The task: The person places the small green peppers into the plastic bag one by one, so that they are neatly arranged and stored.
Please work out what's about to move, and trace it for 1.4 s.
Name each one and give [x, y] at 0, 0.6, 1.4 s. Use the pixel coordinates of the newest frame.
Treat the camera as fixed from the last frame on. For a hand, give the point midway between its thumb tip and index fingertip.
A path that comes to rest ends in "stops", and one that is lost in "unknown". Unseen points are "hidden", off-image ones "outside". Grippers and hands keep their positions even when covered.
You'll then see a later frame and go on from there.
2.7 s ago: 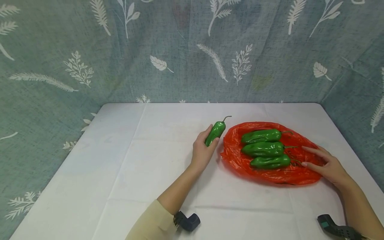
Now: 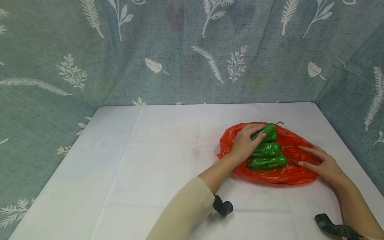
small green pepper: [265, 131] [269, 139] [261, 137]
left hand: [259, 129] [263, 140] [253, 135]

